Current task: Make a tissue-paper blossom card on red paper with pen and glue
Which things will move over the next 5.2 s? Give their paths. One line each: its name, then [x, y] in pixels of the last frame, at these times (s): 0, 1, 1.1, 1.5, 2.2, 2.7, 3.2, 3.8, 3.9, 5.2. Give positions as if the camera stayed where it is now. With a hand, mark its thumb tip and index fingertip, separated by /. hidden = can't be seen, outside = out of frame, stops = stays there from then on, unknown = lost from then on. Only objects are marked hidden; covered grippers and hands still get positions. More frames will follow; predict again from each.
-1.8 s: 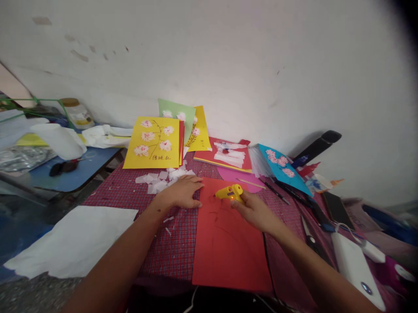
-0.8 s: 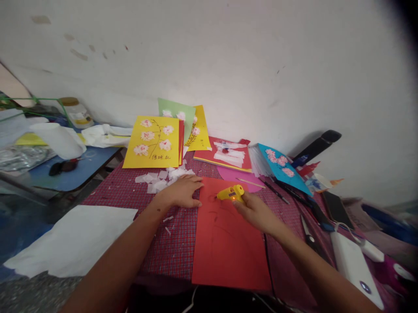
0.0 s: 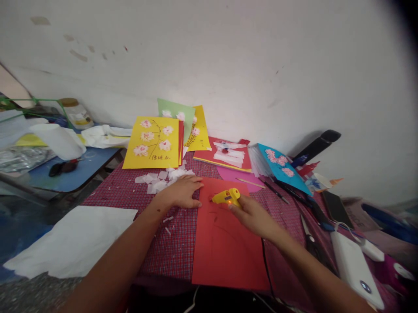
yellow hot glue gun: [229, 197] [231, 194] [230, 195] [227, 193] [229, 192] [258, 190] [281, 200] [261, 196] [262, 196] [266, 196]
left hand: [200, 206]/[204, 187] [200, 205]/[204, 188] [200, 205]/[204, 188] [200, 206]/[204, 187] [200, 206]/[204, 189] [199, 206]/[204, 187] [199, 205]/[204, 186] [200, 205]/[203, 186] [199, 205]/[203, 186] [178, 162]/[183, 163]
right hand: [229, 204]/[230, 208] [231, 201]/[232, 206] [230, 202]/[230, 206] [229, 202]/[225, 202] [230, 199]/[232, 205] [257, 196]/[253, 202] [276, 203]/[276, 205] [264, 198]/[267, 199] unknown

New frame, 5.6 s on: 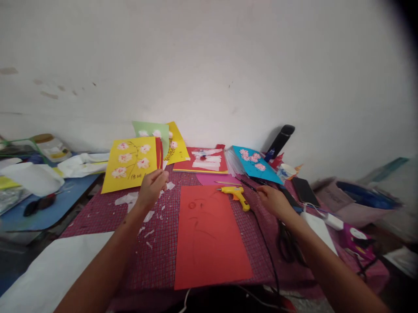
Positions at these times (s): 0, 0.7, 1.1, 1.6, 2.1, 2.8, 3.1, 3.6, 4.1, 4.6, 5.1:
thin wooden stick: [228, 183] [222, 177] [228, 188] [221, 197] [215, 206] [201, 182] [198, 183] [197, 185] [202, 185] [205, 187] [197, 184]
small white tissue square: hidden hidden hidden [183, 195] [190, 210] [189, 197] [191, 200] [193, 199] [192, 197] [192, 202] [192, 197]
left hand: [166, 176]/[164, 185] [146, 193]/[149, 193] [171, 185]/[169, 185] [181, 192]/[178, 195] [192, 207]/[189, 208] [189, 198]/[188, 194] [189, 199]/[192, 197] [191, 200]/[193, 198] [191, 196]/[189, 191] [195, 202]/[194, 196] [191, 198]/[195, 195]
right hand: [260, 191]/[254, 192] [221, 180]/[224, 181] [228, 188]/[221, 183] [216, 198]/[211, 200] [204, 208]/[201, 220] [194, 187]/[192, 190] [194, 190]/[193, 196] [194, 192]/[193, 197] [197, 185]/[198, 191] [198, 194]/[197, 193] [193, 188]/[193, 193]

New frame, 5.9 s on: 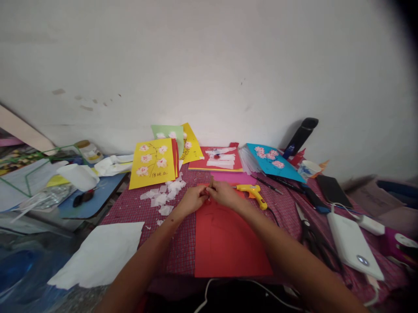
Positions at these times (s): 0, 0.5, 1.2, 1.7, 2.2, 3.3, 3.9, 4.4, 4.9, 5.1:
thin wooden stick: [212, 183] [213, 183] [215, 182] [237, 196] [234, 204] [216, 199] [217, 206] [214, 208] [207, 188] [205, 185]
small white tissue square: hidden hidden hidden hidden [179, 182] [186, 198] [192, 209] [196, 211] [199, 203] [202, 200]
left hand: [205, 198]/[212, 195] [204, 197]/[208, 201] [201, 193]/[208, 192] [175, 185]/[179, 183] [177, 182]/[177, 187] [187, 197]/[186, 200] [190, 209]/[194, 209] [192, 212]/[197, 211] [201, 205]/[201, 200] [201, 201]/[203, 199]
right hand: [209, 189]/[208, 193] [210, 189]/[210, 193] [213, 182]/[214, 189] [231, 198]/[231, 201] [229, 206]/[228, 209] [209, 200]/[206, 203] [213, 207]/[210, 210] [209, 209]/[205, 212] [204, 193]/[203, 194] [201, 190]/[202, 195]

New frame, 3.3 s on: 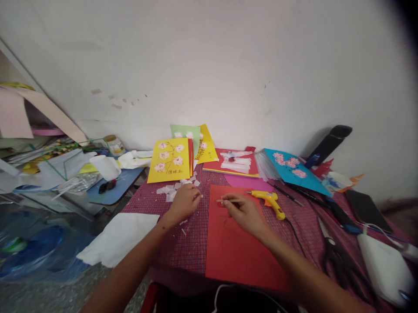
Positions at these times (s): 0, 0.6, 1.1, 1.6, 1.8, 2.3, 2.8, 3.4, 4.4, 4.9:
thin wooden stick: [233, 201] [235, 208] [230, 210] [225, 189] [221, 186] [220, 185] [220, 185] [223, 186] [226, 186] [228, 186]
small white tissue square: [200, 197] [207, 208] [210, 211] [214, 203] [217, 201] stops
left hand: [202, 196]/[201, 199] [204, 208]/[208, 209] [207, 211]/[211, 210] [215, 205]/[216, 200] [215, 202]/[218, 200] [216, 201]/[219, 200] [216, 200]/[220, 199] [212, 202]/[217, 203] [217, 200]/[217, 204] [217, 200]/[217, 204]
right hand: [225, 201]/[222, 204] [231, 209]/[227, 212] [225, 211]/[221, 213] [221, 194]/[219, 194] [217, 191]/[218, 196] [218, 189]/[219, 193] [218, 190]/[219, 194] [222, 191]/[221, 195] [224, 190]/[222, 194] [227, 187]/[227, 192]

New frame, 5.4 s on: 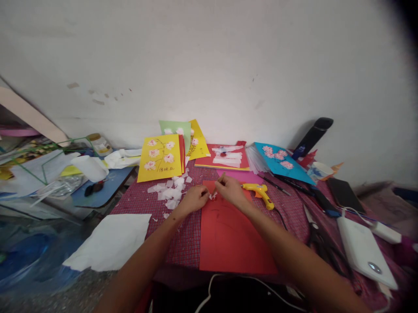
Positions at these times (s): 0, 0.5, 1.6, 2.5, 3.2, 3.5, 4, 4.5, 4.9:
thin wooden stick: [220, 181] [218, 183] [221, 180] [239, 209] [219, 210] [219, 211] [223, 209] [226, 215] [229, 186]
small white tissue square: hidden hidden hidden hidden [191, 201] [200, 207] [205, 211] [214, 224] [220, 195]
right hand: [218, 183]/[218, 188] [216, 184]/[215, 189] [220, 178]/[221, 184] [239, 205]/[238, 210] [219, 212]/[211, 212] [218, 213]/[209, 213] [224, 205]/[222, 213] [229, 211]/[228, 216] [227, 187]/[228, 194]

